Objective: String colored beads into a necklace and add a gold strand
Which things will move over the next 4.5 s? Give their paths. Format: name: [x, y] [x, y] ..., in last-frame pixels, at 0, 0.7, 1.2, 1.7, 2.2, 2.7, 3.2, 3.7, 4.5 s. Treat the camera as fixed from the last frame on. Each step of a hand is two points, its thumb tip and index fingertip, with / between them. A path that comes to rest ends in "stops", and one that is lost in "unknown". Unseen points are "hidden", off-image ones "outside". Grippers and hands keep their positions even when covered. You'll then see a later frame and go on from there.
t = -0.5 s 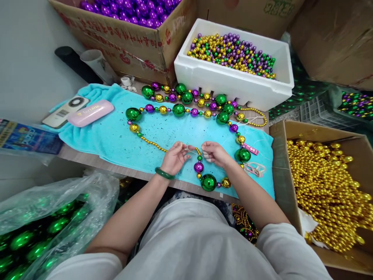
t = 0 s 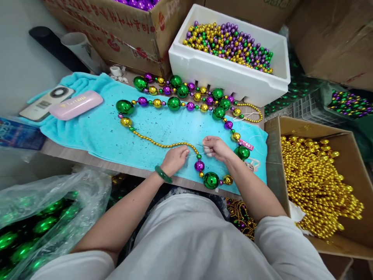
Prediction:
left hand: [189, 151]/[186, 158] [185, 144]/[182, 150] [191, 151]/[189, 158] [198, 155]/[197, 157] [193, 150]/[192, 155] [188, 144]/[188, 149] [188, 144]/[185, 147] [197, 153]/[196, 157] [199, 158]/[192, 162]
right hand: [202, 143]/[207, 142] [207, 137]/[212, 137] [204, 143]/[209, 143] [204, 139]/[208, 141] [204, 141]/[208, 142] [204, 143]/[208, 144] [205, 146]/[209, 146] [205, 144]/[207, 146] [201, 145]/[203, 147]

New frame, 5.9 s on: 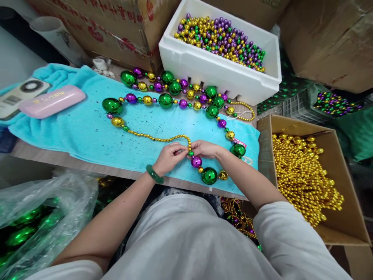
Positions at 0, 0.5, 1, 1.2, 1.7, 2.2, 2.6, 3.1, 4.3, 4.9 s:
green, purple and gold bead necklace with gold strand: [182, 136] [179, 140] [179, 139] [181, 139] [185, 141] [188, 147] [187, 146] [186, 145] [187, 148] [183, 140]
left hand: [188, 151]/[189, 153] [186, 156]/[188, 159] [181, 149]/[183, 145] [177, 139]/[184, 138] [183, 134]/[186, 132] [190, 145]/[189, 147] [190, 142]/[188, 143] [192, 145]/[193, 146] [189, 145]/[189, 145] [185, 146]/[187, 146]
right hand: [191, 156]/[190, 154] [199, 152]/[197, 155] [200, 149]/[198, 149] [196, 149]/[193, 146] [188, 144]/[187, 145] [192, 143]/[190, 144] [205, 142]/[200, 145] [193, 140]/[184, 138] [193, 142]/[190, 143] [196, 149]/[195, 150]

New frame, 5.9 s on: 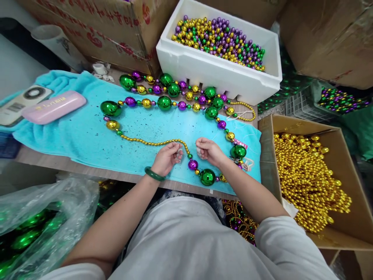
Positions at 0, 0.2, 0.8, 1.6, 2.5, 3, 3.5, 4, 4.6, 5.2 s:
green, purple and gold bead necklace with gold strand: [181, 142] [181, 142] [181, 142] [188, 151] [185, 142] [184, 142] [183, 141] stops
left hand: [181, 146]/[181, 147] [182, 146]/[182, 149] [185, 148]/[185, 150] [194, 145]/[192, 151] [186, 151]/[191, 151] [185, 151]/[190, 151] [184, 149]/[187, 150] [188, 149]/[190, 148] [185, 151]/[187, 151] [178, 140]/[177, 144]
right hand: [195, 144]/[198, 145] [194, 146]/[197, 147] [197, 147]/[198, 149] [192, 139]/[189, 141] [189, 151]/[190, 152] [188, 151]/[189, 151] [190, 150]/[188, 151] [190, 149]/[187, 150] [197, 147]/[196, 148] [198, 144]/[200, 144]

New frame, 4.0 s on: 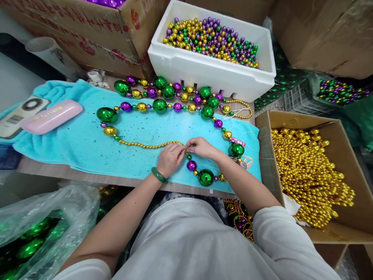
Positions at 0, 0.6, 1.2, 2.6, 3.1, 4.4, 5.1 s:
green, purple and gold bead necklace with gold strand: [181, 143] [180, 143] [178, 141] [187, 148] [195, 152] [192, 156] [186, 156]
small scissors with pale handles: [247, 162] [247, 162] [247, 162] [247, 162] [247, 162] [248, 173] [201, 168]
left hand: [185, 150]/[187, 149] [182, 152]/[184, 152] [173, 142]/[174, 146] [189, 142]/[193, 136] [201, 151]/[197, 151] [198, 150]/[194, 152] [195, 150]/[193, 153]
right hand: [187, 150]/[185, 151] [194, 148]/[193, 149] [194, 145]/[197, 144] [189, 143]/[191, 148] [222, 123]/[220, 125] [245, 171]/[237, 159] [198, 160]/[193, 159]

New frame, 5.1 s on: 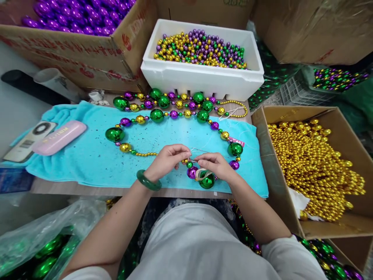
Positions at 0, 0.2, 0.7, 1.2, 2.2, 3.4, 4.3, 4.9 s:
green, purple and gold bead necklace with gold strand: [184, 160] [185, 160] [183, 160] [191, 164] [185, 157] [181, 153] [184, 153] [185, 153]
small scissors with pale handles: [200, 170] [200, 170] [201, 171] [217, 166] [251, 171] stops
pink lighter: [237, 142] [237, 142] [237, 142] [237, 142] [236, 140] [198, 147] [198, 151] [196, 151]
left hand: [193, 154]/[191, 157] [193, 153]/[192, 156] [193, 152]/[192, 154] [199, 159]/[200, 159] [193, 161]/[192, 159] [187, 155]/[184, 152] [190, 156]/[187, 152] [190, 156]/[187, 152]
right hand: [197, 163]/[192, 162] [196, 163]/[192, 162] [198, 162]/[194, 162] [211, 164]/[212, 168] [238, 142]/[239, 140] [197, 152]/[198, 149] [194, 146]/[200, 154] [192, 147]/[199, 155]

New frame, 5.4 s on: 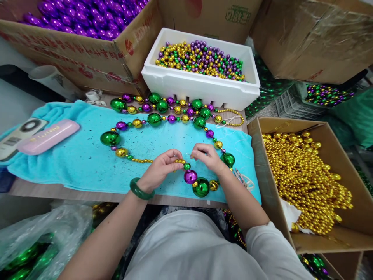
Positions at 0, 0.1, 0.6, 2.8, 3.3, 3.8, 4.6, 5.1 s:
green, purple and gold bead necklace with gold strand: [179, 161] [179, 162] [181, 158] outside hidden hidden hidden hidden
pink lighter: [194, 156] [215, 142] [225, 144] [225, 144] [225, 144] [225, 144] [225, 144] hidden
left hand: [185, 165]/[182, 160] [184, 166]/[181, 161] [189, 165]/[189, 151] outside/[278, 268] [261, 278]/[254, 269] [220, 218]/[217, 211] [167, 167]/[169, 167] [162, 161]/[165, 162]
right hand: [193, 149]/[195, 157] [215, 133]/[211, 139] [184, 169]/[181, 154] unknown

